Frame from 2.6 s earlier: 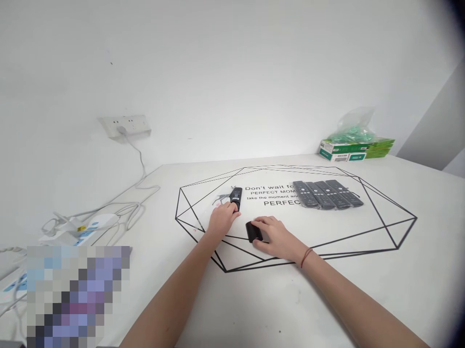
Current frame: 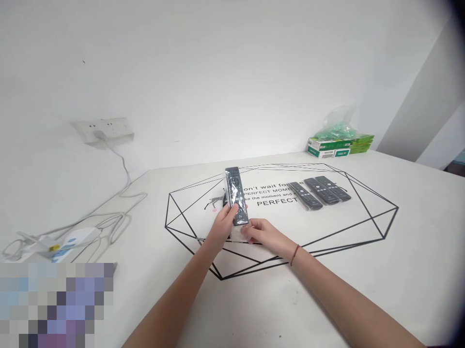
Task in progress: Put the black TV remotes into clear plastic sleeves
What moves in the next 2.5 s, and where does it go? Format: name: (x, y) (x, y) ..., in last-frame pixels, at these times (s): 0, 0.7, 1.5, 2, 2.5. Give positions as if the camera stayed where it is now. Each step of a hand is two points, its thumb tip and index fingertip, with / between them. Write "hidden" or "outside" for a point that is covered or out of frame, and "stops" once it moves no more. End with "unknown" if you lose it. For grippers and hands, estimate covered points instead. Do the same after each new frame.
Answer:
black TV remote with buttons: (236, 196) (235, 214) (241, 212) (246, 207) (250, 197)
clear plastic sleeve: (236, 200) (224, 186) (209, 218) stops
left hand: (239, 205)/(245, 207) (228, 198)/(234, 193) (208, 206)/(205, 200) (227, 198)/(230, 193) (250, 202)/(247, 192)
right hand: (242, 229)/(244, 233) (239, 243)/(233, 234) (241, 233)/(244, 231) (245, 227)/(247, 226) (248, 222)/(248, 207)

